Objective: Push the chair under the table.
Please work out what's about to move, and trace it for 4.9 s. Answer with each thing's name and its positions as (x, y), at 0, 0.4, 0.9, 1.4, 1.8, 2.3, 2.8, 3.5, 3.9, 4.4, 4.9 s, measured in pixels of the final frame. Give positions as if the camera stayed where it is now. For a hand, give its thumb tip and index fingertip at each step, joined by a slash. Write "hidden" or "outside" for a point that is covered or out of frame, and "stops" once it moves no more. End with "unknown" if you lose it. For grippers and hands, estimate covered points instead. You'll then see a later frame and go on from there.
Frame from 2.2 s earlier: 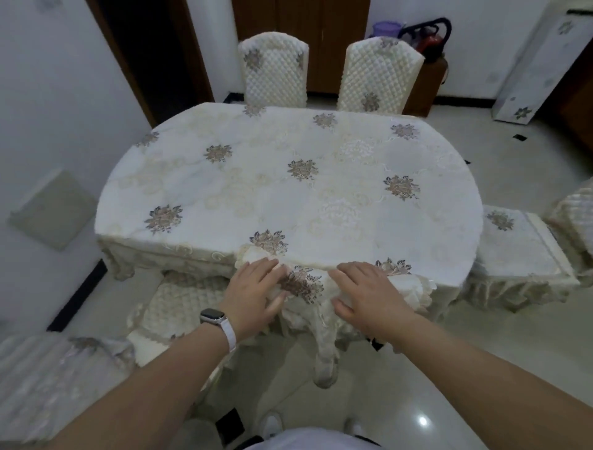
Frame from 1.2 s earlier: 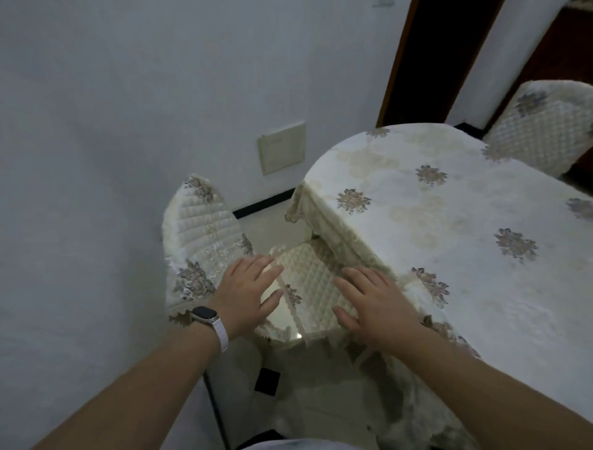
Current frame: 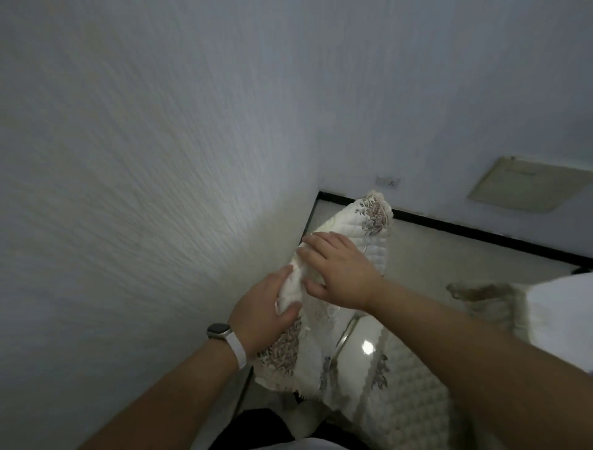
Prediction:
dining chair with cream quilted cover: (320, 311) (325, 310) (333, 290) (363, 313) (373, 317) (367, 320) (373, 316) (392, 336) (406, 352) (451, 373) (478, 387)
left hand: (301, 301)/(291, 263) (300, 300)/(294, 285) (318, 296)/(310, 286) (355, 340)/(342, 322) (371, 364)/(357, 338) (362, 284)/(367, 261) (370, 285)/(405, 278) (406, 294)/(427, 280) (438, 307)/(461, 289) (502, 348)/(526, 330) (532, 354)/(552, 346)
right hand: (306, 281)/(302, 251) (300, 279)/(296, 252) (318, 277)/(318, 245) (337, 307)/(348, 279) (355, 320)/(365, 290) (352, 322)/(363, 285) (366, 311)/(405, 295) (386, 310)/(419, 321) (409, 345)/(437, 360) (493, 402)/(511, 440) (522, 417)/outside

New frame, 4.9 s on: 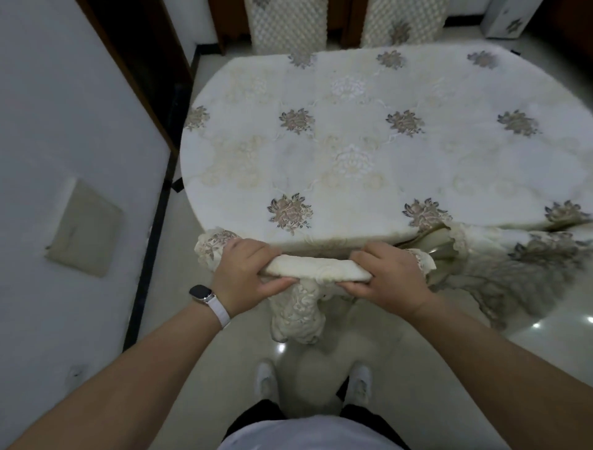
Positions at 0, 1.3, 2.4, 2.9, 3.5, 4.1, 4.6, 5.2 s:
dining chair with cream quilted cover: (310, 278) (323, 275) (300, 277) stops
dining chair with cream quilted cover: (524, 269) (524, 269) (524, 269) (524, 269) (512, 262) (487, 265) (473, 267) (460, 268)
left hand: (295, 272)/(278, 253) (315, 268)/(297, 255) (405, 265)/(394, 245) (506, 254)/(499, 229) (545, 253)/(530, 233) (530, 251)/(519, 235) (522, 248)/(516, 232) (524, 246)/(516, 235)
right hand: (341, 276)/(355, 259) (360, 265)/(362, 247) (450, 265)/(448, 242) (560, 268)/(567, 240) outside/(587, 235) (587, 250)/(583, 233) (587, 249)/(580, 233) (587, 250)/(578, 236)

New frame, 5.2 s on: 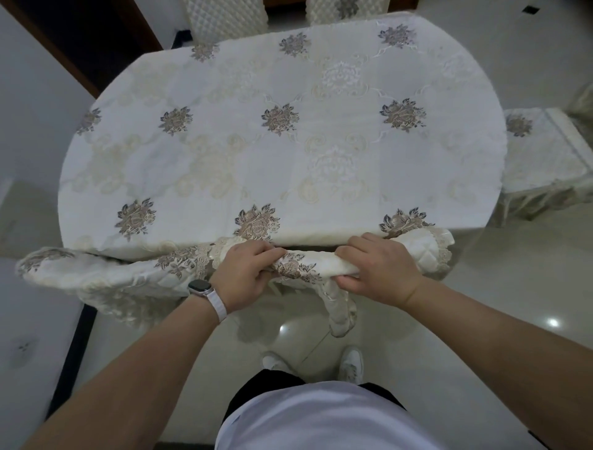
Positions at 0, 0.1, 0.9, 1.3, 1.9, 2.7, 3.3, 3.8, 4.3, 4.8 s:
dining chair with cream quilted cover: (320, 276) (320, 274) (327, 287) stops
left hand: (271, 268)/(281, 254) (273, 269)/(281, 254) (75, 298)/(77, 274) outside outside outside outside outside outside outside
right hand: (336, 275)/(342, 258) (337, 276)/(343, 259) (135, 283)/(144, 250) outside outside outside outside outside outside outside

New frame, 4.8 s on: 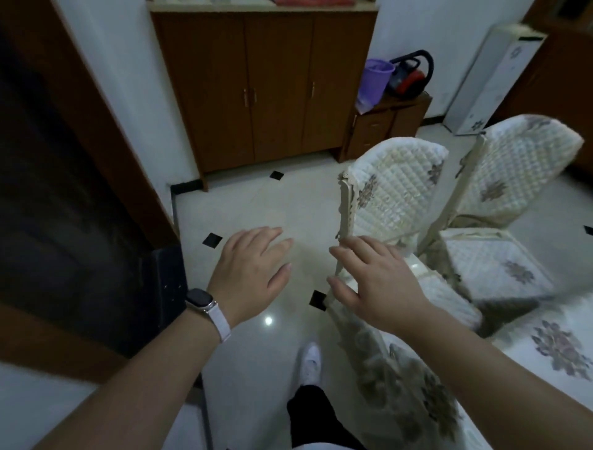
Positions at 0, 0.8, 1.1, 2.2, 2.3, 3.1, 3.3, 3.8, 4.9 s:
dining chair with cream quilted cover: (389, 209) (389, 209) (389, 209) (389, 209) (389, 209) (389, 209) (389, 209) (389, 209) (400, 219)
left hand: (285, 264)/(286, 244) (290, 134)/(291, 128) (272, 105)/(275, 102) (352, 65)/(358, 64) (364, 67)/(371, 66) (416, 89)/(427, 92) (408, 101)/(420, 102) (397, 128)/(408, 139) (434, 148)/(443, 158)
right hand: (332, 277)/(336, 253) (326, 140)/(329, 136) (304, 107)/(311, 106) (365, 71)/(373, 70) (376, 73)/(385, 72) (411, 93)/(421, 101) (398, 100)/(404, 111) (372, 138)/(375, 152) (406, 156)/(405, 169)

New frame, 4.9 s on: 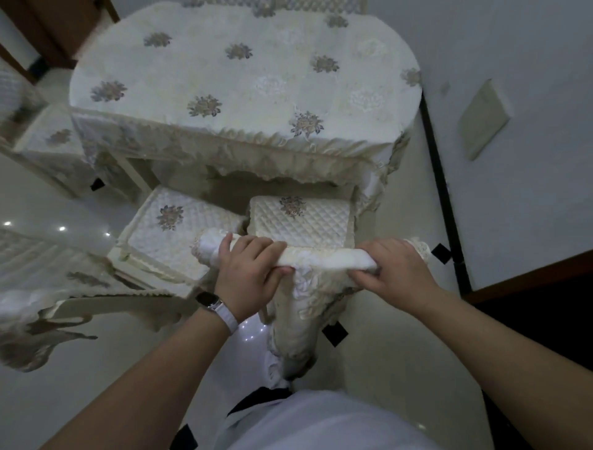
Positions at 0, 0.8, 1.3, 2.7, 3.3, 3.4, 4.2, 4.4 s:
dining chair with cream quilted cover: (313, 274) (281, 209) (291, 185) (311, 136) (312, 183) (313, 183) (315, 149) (316, 143)
left hand: (287, 262)/(280, 246) (251, 179)/(246, 166) (255, 161)/(249, 148) (281, 118)/(271, 109) (284, 173)/(278, 162) (282, 173)/(277, 163) (292, 143)/(281, 136) (294, 139)/(282, 133)
right hand: (351, 269)/(360, 256) (308, 197)/(325, 190) (326, 168)/(342, 163) (343, 122)/(356, 116) (347, 180)/(358, 171) (345, 179)/(357, 171) (342, 148)/(353, 141) (343, 144)/(356, 137)

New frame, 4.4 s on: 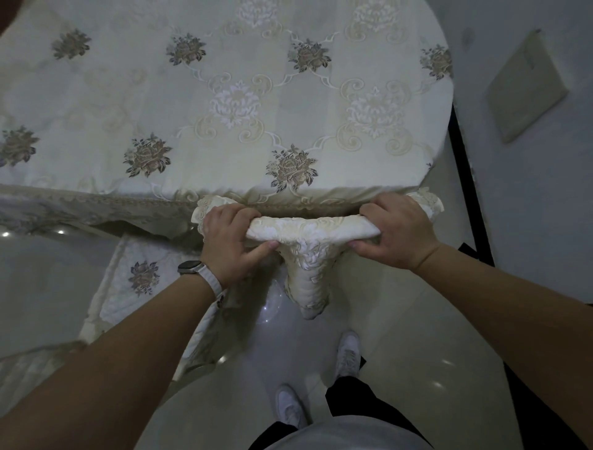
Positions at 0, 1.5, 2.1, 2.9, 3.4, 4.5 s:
dining chair with cream quilted cover: (308, 246) (183, 317) stops
dining chair with cream quilted cover: (60, 353) (60, 353) (60, 353) (60, 353) (60, 353) (99, 376)
left hand: (273, 239)/(256, 219) (117, 448)/(105, 398) outside outside outside outside
right hand: (350, 237)/(367, 216) (194, 395)/(195, 333) outside outside outside outside

